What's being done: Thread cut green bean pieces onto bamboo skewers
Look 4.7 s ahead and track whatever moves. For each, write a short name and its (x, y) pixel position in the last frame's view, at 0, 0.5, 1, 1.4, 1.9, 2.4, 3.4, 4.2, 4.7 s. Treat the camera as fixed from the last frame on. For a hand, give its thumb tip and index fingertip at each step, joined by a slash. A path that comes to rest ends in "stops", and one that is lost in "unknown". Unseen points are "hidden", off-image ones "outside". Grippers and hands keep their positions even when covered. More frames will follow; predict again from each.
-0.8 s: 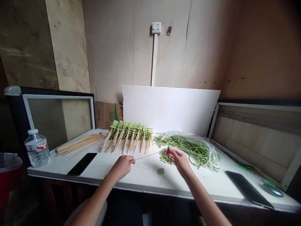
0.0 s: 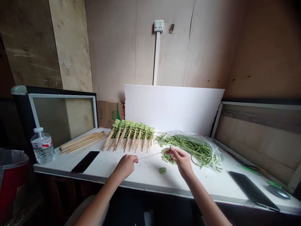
cut green bean piece: (170, 150) (162, 153) (156, 149) (155, 148) (159, 153) (159, 153) (158, 153) (157, 148) (157, 150)
cut green bean piece: hidden hidden hidden (163, 167) (171, 151) (171, 150) (170, 150) (158, 147) (158, 149)
right hand: (171, 148)/(169, 149) (164, 152)/(162, 153) (161, 160)/(159, 157) (164, 167)/(162, 169) (173, 150)/(171, 150) (172, 149)/(170, 149) (172, 149)/(169, 150) (161, 165)/(161, 164) (165, 164)/(163, 168)

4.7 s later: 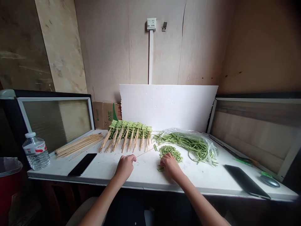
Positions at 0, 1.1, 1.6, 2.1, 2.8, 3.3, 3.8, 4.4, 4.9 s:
cut green bean piece: (154, 148) (157, 151) (156, 152) (156, 152) (159, 152) (155, 148) (155, 148) (157, 152) (157, 152)
cut green bean piece: (156, 148) (159, 151) (157, 152) (157, 152) (161, 152) (157, 148) (157, 148) (159, 151) (159, 152)
cut green bean piece: (160, 166) (169, 148) (167, 149) (166, 150) (162, 152) (158, 147) (158, 147) (160, 151) (160, 152)
cut green bean piece: (161, 169) (161, 169) (161, 169) (161, 169) (161, 169) (161, 168) (161, 156) (168, 148) (168, 149)
right hand: (163, 162)/(161, 165) (169, 148)/(167, 148) (169, 147)/(166, 148) (167, 148)/(164, 149) (163, 150)/(161, 150) (161, 169)/(162, 168) (162, 156)/(162, 156) (170, 148)/(167, 148) (170, 148)/(168, 148)

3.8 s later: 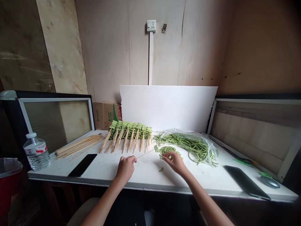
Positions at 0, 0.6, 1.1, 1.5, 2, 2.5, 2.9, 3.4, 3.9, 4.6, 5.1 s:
cut green bean piece: (161, 156) (168, 149) (168, 149) (165, 152) (165, 151) (161, 149) (157, 147) (157, 148) (160, 152) stops
cut green bean piece: (161, 169) (161, 169) (161, 169) (161, 169) (161, 169) (161, 169) (160, 169) (164, 154) (165, 151) stops
right hand: (162, 157)/(162, 157) (170, 148)/(167, 148) (170, 149)/(167, 149) (168, 150)/(166, 150) (168, 149)/(166, 150) (162, 153)/(160, 152) (160, 169)/(160, 170) (164, 155)/(165, 152) (168, 149)/(166, 149) stops

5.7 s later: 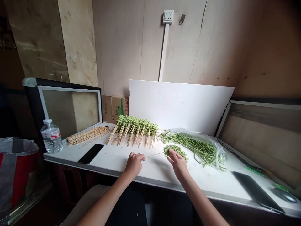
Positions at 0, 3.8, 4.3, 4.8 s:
bamboo skewer: (156, 154) hidden (150, 152) (149, 152)
cut green bean piece: (165, 151) hidden (156, 150) (156, 150)
cut green bean piece: (166, 151) hidden (157, 149) (157, 150)
cut green bean piece: (167, 151) hidden (158, 149) (158, 149)
cut green bean piece: (170, 151) hidden (160, 148) (160, 148)
right hand: (171, 150)/(169, 150) (183, 134)/(182, 134) (183, 133)/(185, 133) (185, 132)/(184, 131)

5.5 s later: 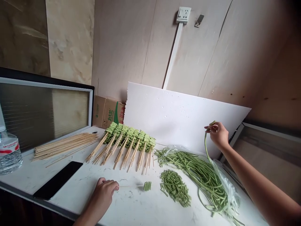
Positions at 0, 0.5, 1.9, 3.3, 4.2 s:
bamboo skewer: (134, 186) (133, 184) (121, 192) stops
cut green bean piece: (144, 186) (143, 183) (130, 198) stops
cut green bean piece: (146, 186) (144, 183) (132, 198) stops
cut green bean piece: (147, 186) (146, 183) (133, 200) stops
cut green bean piece: (149, 186) (147, 183) (135, 201) stops
cut green bean piece: (150, 186) (149, 183) (136, 201) stops
whole long green bean: (207, 153) (210, 150) (175, 126) outside (178, 151)
black smartphone: (59, 180) (59, 180) (59, 180) (64, 175) (66, 173)
left hand: (109, 190)/(116, 193) (109, 188)/(114, 193) (85, 168)/(85, 164) (53, 162)/(55, 169) (53, 167)/(58, 166)
right hand: (208, 125)/(210, 126) (197, 111)/(199, 110) (213, 65)/(215, 61) unknown

